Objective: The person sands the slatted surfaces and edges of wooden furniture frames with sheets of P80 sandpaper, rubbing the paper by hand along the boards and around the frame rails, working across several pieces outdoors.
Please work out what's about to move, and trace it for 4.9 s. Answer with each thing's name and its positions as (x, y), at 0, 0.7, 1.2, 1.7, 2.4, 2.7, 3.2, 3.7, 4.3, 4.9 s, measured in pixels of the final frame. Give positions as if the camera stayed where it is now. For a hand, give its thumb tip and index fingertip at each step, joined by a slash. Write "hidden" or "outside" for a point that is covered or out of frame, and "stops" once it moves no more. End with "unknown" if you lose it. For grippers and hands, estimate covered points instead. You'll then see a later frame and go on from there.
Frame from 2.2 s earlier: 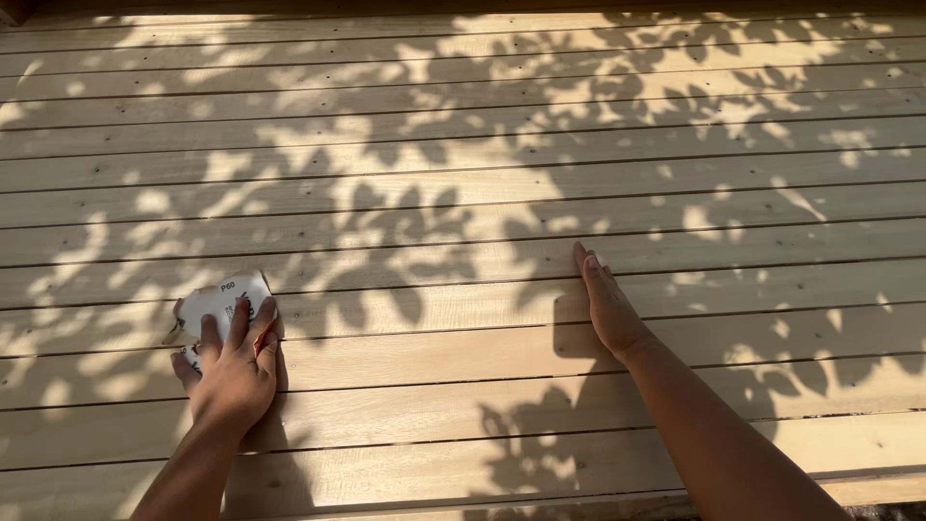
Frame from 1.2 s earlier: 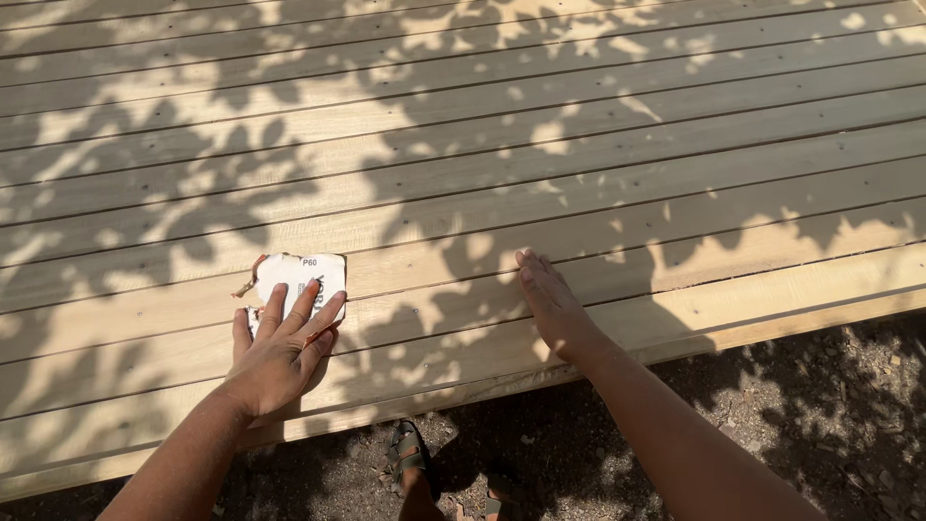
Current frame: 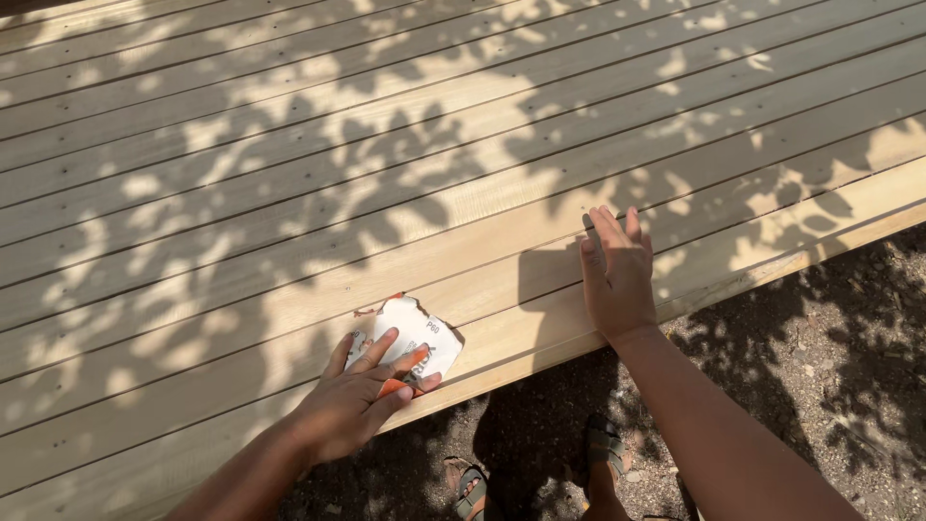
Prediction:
torn white and orange sandpaper sheet: (408, 344) (70, 474) (457, 322) (76, 352) (63, 279) (322, 254) (203, 213) (55, 169) (85, 153) (209, 114)
left hand: (406, 390)/(437, 384) (94, 491)/(152, 473) (474, 357)/(495, 346) (154, 340)/(138, 307) (149, 271)/(131, 238) (355, 298)/(366, 261) (245, 236)/(248, 197) (120, 158)/(116, 129) (139, 169)/(143, 134) (235, 129)/(248, 109)
right hand: (582, 236)/(588, 207) (428, 247)/(442, 215) (402, 221)/(407, 203) (379, 221)/(383, 187) (361, 189)/(382, 171) (353, 197)/(371, 169) (340, 215)/(377, 175) (336, 237)/(376, 191) (325, 246)/(372, 192) (313, 260)/(391, 193)

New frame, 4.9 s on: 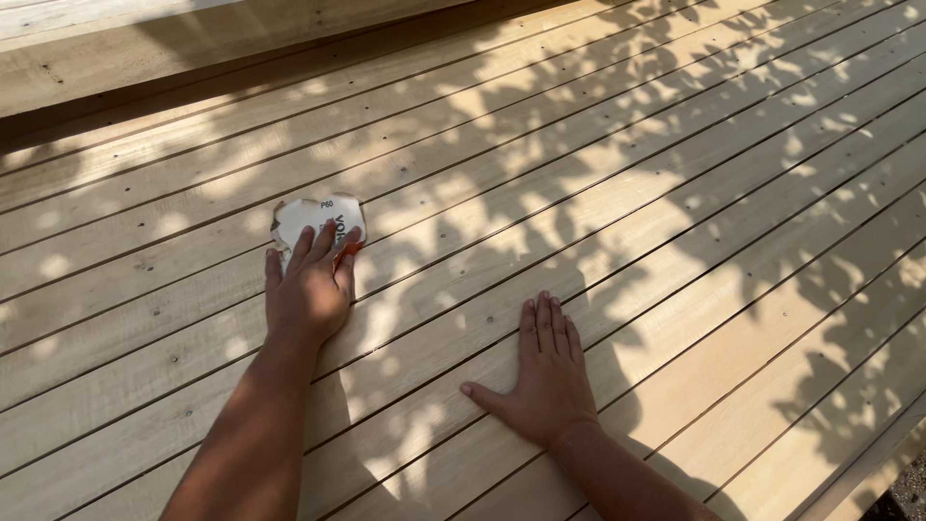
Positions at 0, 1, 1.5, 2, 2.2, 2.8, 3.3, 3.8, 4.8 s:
torn white and orange sandpaper sheet: (318, 234) (116, 387) (207, 513) (396, 488) outside outside (156, 276) outside (48, 345)
left hand: (353, 249)/(357, 221) (174, 386)/(166, 346) outside/(257, 482) outside/(445, 487) outside outside (208, 291)/(207, 254) (26, 328)/(13, 299) (106, 366)/(110, 325)
right hand: (465, 387)/(533, 298) (471, 364)/(532, 289) (479, 335)/(528, 275) (398, 344)/(438, 280) (362, 372)/(399, 303) (275, 411)/(312, 333) (285, 426)/(320, 344) (288, 427)/(322, 346) (280, 421)/(320, 338)

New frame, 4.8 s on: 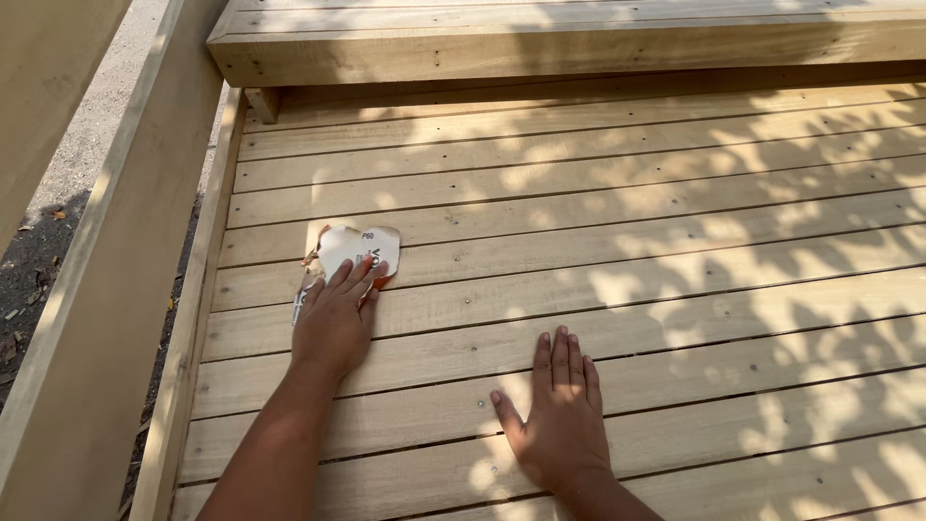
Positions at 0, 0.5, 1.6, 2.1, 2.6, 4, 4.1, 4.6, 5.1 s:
torn white and orange sandpaper sheet: (349, 263) (475, 281) (414, 366) (392, 276) (446, 417) (468, 270) (435, 296) (367, 309) (300, 341)
left hand: (380, 294)/(386, 263) (495, 321)/(505, 287) (462, 393)/(454, 340) (437, 299)/(422, 260) (424, 453)/(436, 430) (347, 429)/(327, 389) (340, 427)/(327, 391) (203, 508)/(173, 519) (232, 493)/(194, 486)
right hand: (498, 393)/(548, 332) (504, 384)/(548, 332) (498, 383)/(542, 329) (495, 387)/(540, 333) (459, 452)/(463, 423) (423, 296)/(430, 252) (389, 328)/(394, 280) (328, 355)/(321, 309) (253, 390)/(252, 333)

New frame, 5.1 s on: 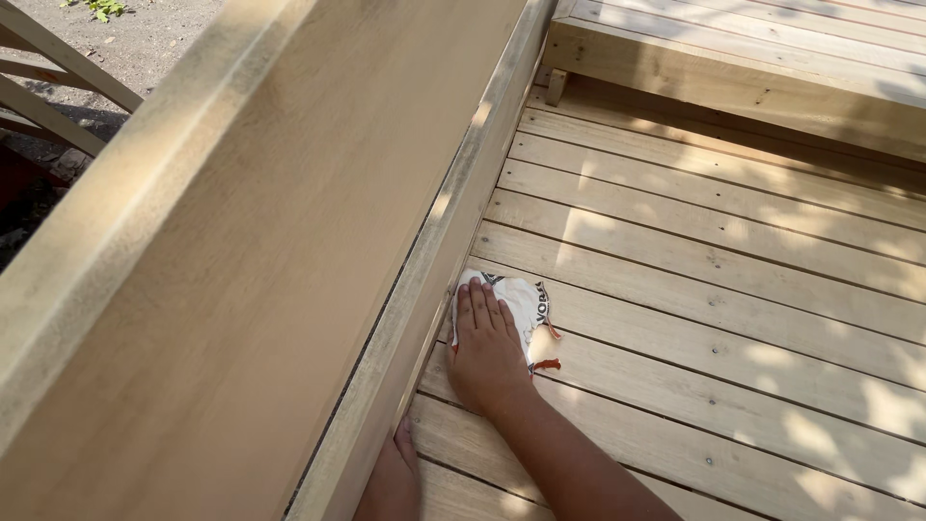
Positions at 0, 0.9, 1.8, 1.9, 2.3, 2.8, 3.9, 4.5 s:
torn white and orange sandpaper sheet: (505, 313) (447, 449) outside outside outside outside outside outside
left hand: (405, 415)/(376, 393) outside/(339, 506) outside outside outside outside outside outside
right hand: (452, 336)/(467, 286) (387, 515)/(392, 442) outside outside outside outside outside outside

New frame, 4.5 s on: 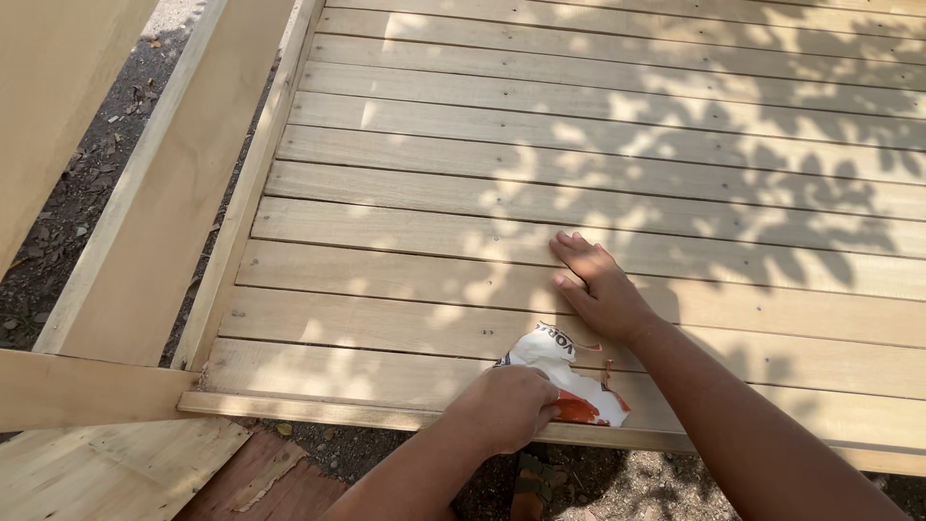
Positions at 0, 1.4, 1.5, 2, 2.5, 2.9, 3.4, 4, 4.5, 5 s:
torn white and orange sandpaper sheet: (557, 373) (494, 316) (514, 325) (489, 298) (417, 207) (331, 143) (329, 111) (324, 79) (431, 70) (507, 139)
left hand: (548, 416)/(537, 410) (534, 346)/(532, 296) (539, 363)/(545, 316) (502, 335)/(508, 288) (445, 231)/(420, 185) (369, 154)/(345, 117) (369, 114)/(348, 77) (374, 78)/(350, 43) (457, 78)/(448, 63) (513, 172)/(526, 131)
right hand: (557, 274)/(552, 236) (522, 229)/(516, 193) (524, 226)/(524, 187) (538, 220)/(545, 182) (545, 211)/(561, 174) (549, 214)/(563, 180) (548, 216)/(584, 184) (544, 223)/(587, 194) stops

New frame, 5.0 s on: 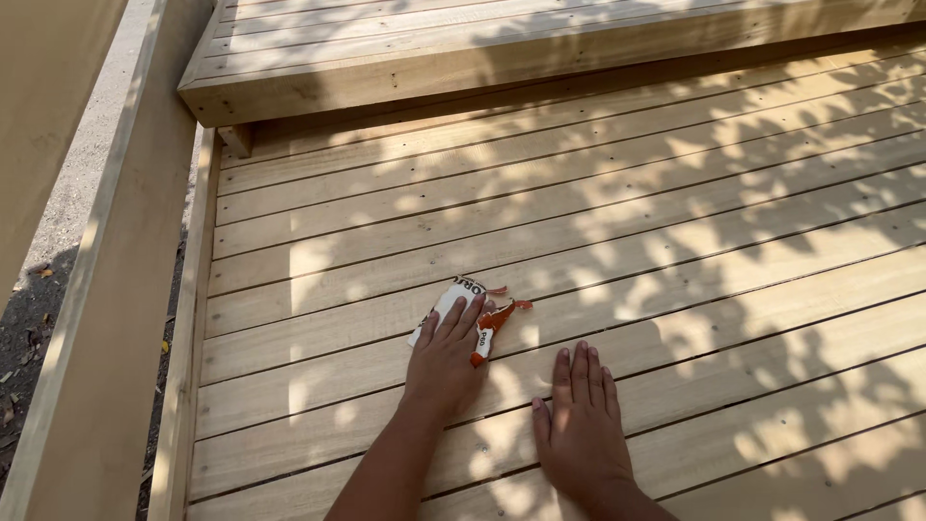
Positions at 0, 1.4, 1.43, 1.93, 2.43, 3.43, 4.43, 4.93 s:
torn white and orange sandpaper sheet: (463, 318) (617, 361) (572, 353) (701, 369) (347, 484) (348, 520) outside outside
left hand: (482, 354)/(479, 301) (634, 389)/(618, 346) (591, 371)/(583, 326) (720, 393)/(716, 333) (392, 445)/(374, 397) outside/(372, 481) outside outside
right hand: (538, 402)/(568, 352) (731, 408)/(751, 360) (733, 408)/(749, 359) (765, 398)/(766, 347) (767, 388)/(782, 339) outside/(808, 479) outside outside

